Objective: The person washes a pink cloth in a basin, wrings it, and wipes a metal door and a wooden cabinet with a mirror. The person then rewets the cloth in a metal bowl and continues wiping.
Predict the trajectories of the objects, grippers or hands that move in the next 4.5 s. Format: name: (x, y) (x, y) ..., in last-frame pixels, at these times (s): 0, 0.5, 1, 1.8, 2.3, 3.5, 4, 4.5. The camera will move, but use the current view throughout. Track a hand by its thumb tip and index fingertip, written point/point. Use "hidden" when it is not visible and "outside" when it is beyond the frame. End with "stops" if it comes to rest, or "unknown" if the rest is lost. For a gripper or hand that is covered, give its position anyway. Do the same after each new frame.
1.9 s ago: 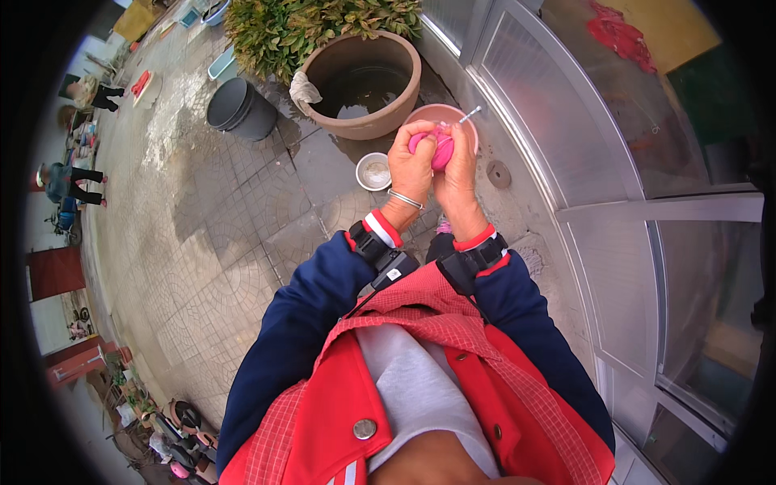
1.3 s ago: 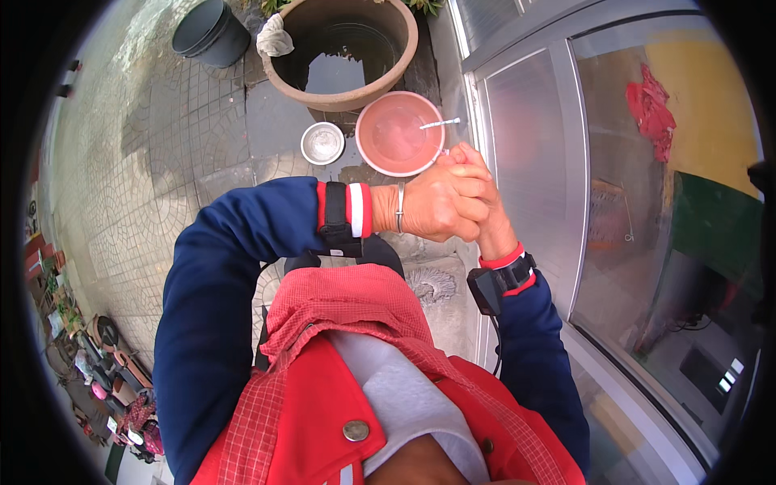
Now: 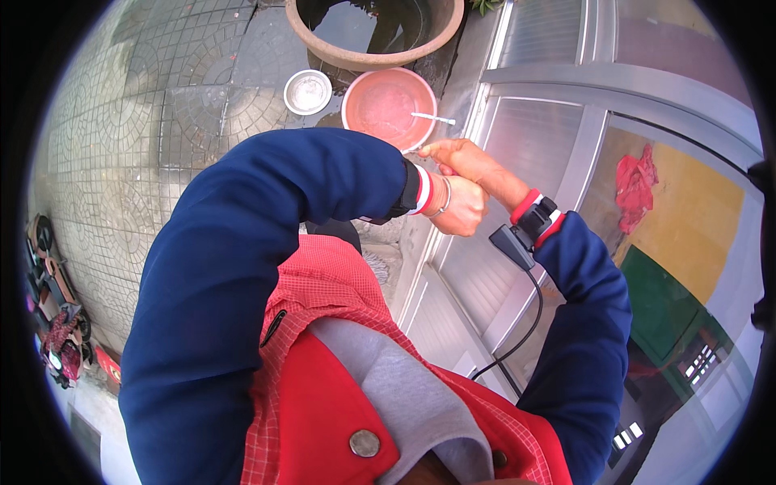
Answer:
pink cloth: hidden (474, 133) (469, 150) (462, 173) (457, 169) (457, 163) (249, 173) (75, 225)
left hand: (447, 221)/(451, 215) (473, 108)/(478, 113) (467, 226)/(467, 221) (462, 222)/(463, 218) (467, 210)/(468, 205) (462, 191)/(455, 186) (339, 143)/(337, 147) (69, 215)/(65, 208)
right hand: (434, 156)/(419, 155) (516, 115)/(457, 98) (477, 142)/(468, 116) (437, 152)/(421, 152) (439, 148)/(426, 151) (435, 136)/(426, 139) (314, 70)/(307, 86) (47, 218)/(55, 212)

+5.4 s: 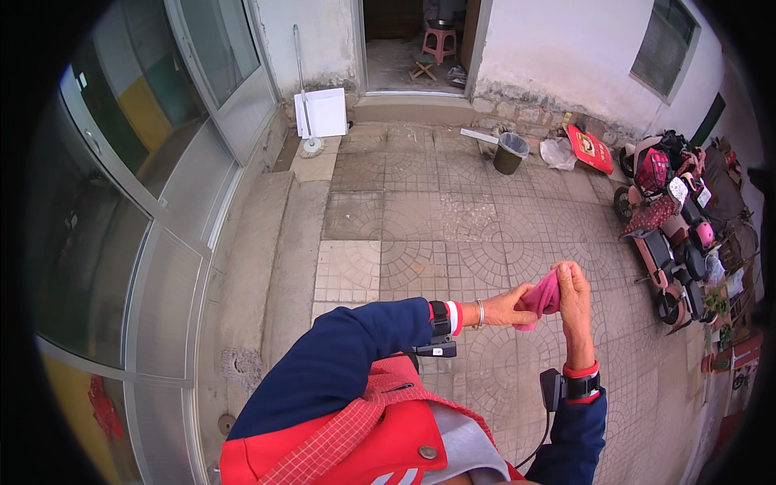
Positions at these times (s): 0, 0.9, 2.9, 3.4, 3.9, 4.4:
pink cloth: (540, 298) (464, 115) (387, 44) (387, 38) (390, 20) (387, 8)
left hand: (537, 318)/(541, 298) (440, 108)/(437, 106) (388, 41)/(392, 43) (388, 37)/(389, 37) (385, 21)/(386, 23) (382, 8)/(388, 9)
right hand: (566, 265)/(554, 273) (494, 109)/(494, 112) (395, 38)/(395, 39) (390, 34)/(388, 40) (396, 18)/(395, 19) (388, 8)/(386, 8)

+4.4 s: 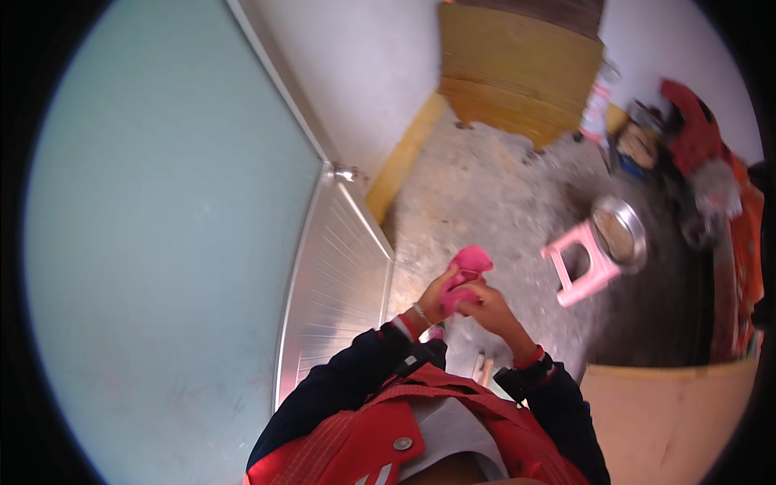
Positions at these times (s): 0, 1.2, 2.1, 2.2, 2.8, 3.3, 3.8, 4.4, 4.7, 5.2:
pink cloth: (464, 279) (276, 63) (335, 156) (337, 151) (354, 168) (363, 192) (348, 257) (531, 267) (552, 258) (561, 285)
left hand: (449, 261)/(474, 265) (361, 245)/(359, 243) (388, 275)/(383, 276) (395, 270)/(389, 272) (477, 262)/(470, 267) (482, 268)/(475, 272) (507, 285)/(500, 288) (536, 265)/(508, 275) (544, 253)/(538, 270) (569, 268)/(561, 283)
right hand: (463, 303)/(458, 289) (298, 84)/(287, 67) (336, 153)/(324, 149) (332, 147)/(320, 143) (341, 165)/(330, 161) (359, 186)/(351, 185) (365, 241)/(352, 244) (512, 244)/(523, 264) (525, 244)/(543, 269) (557, 286)/(563, 297)

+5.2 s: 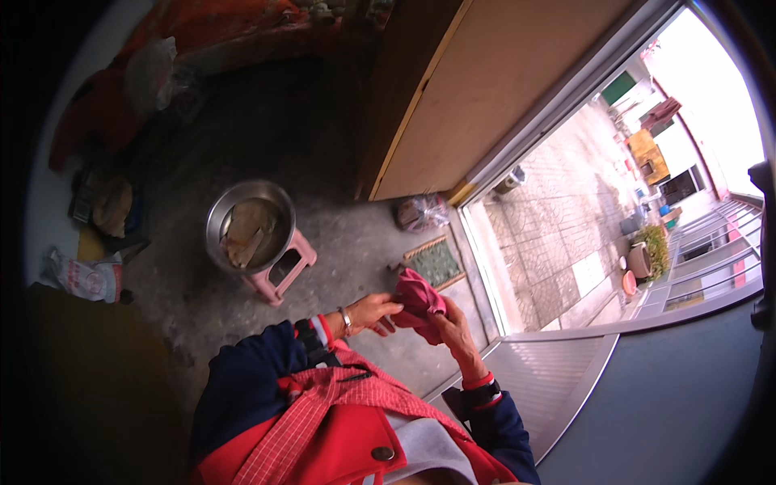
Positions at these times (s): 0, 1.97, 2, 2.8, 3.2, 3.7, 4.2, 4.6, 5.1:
pink cloth: (420, 304) outside outside outside outside outside outside outside outside
left hand: (401, 306)/(405, 302) (302, 149)/(304, 149) (304, 148)/(306, 148) (378, 101)/(382, 104) (361, 83)/(361, 89) (326, 81)/(329, 83) (315, 67)/(319, 69) (311, 67)/(315, 69) (302, 57)/(305, 60)
right hand: (431, 310)/(429, 296) outside outside outside outside outside outside outside outside

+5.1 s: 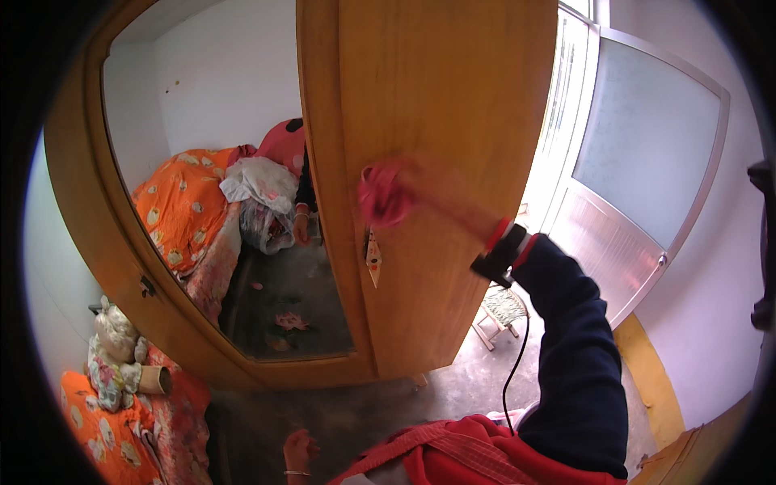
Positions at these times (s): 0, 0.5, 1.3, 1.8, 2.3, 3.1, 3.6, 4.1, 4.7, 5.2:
pink cloth: (387, 193) (496, 95) (522, 134) (446, 292) (508, 217) (406, 289) (449, 316) (408, 236) (391, 320) (425, 248)
left hand: (304, 437)/(306, 432) (315, 430)/(317, 426) (325, 430)/(327, 426) (324, 439)/(325, 435) (319, 441)/(320, 437) (260, 415)/(263, 412) (270, 408)/(273, 406) (273, 413)/(277, 411) (274, 421)/(277, 418) (272, 407)/(277, 406)
right hand: (407, 176)/(399, 169) (494, 116)/(498, 97) (543, 117)/(549, 101) (454, 295)/(451, 288) (511, 219)/(525, 204) (415, 293)/(419, 278) (458, 313)/(464, 307) (410, 235)/(423, 220) (393, 320)/(401, 307) (404, 261)/(426, 242)

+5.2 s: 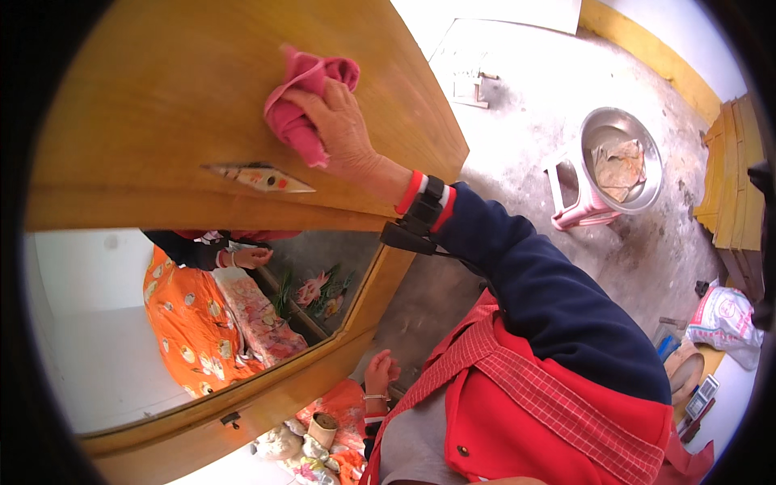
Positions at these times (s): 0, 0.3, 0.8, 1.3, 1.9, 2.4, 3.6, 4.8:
pink cloth: (306, 102) (405, 125) (418, 83) (450, 132) (465, 169) (413, 122) (392, 151) (393, 152)
left hand: (386, 359)/(388, 352) (380, 351)/(383, 346) (386, 335)/(389, 331) (378, 333)/(383, 334) (390, 350)/(391, 352) (384, 361)/(387, 359) (385, 372)/(389, 371) (382, 367)/(385, 366)
right hand: (305, 138)/(297, 97) (398, 140)/(407, 112) (402, 96)/(412, 72) (440, 143)/(449, 126) (463, 161)/(456, 164) (400, 147)/(407, 125) (382, 184)/(388, 163) (389, 187)/(391, 168)

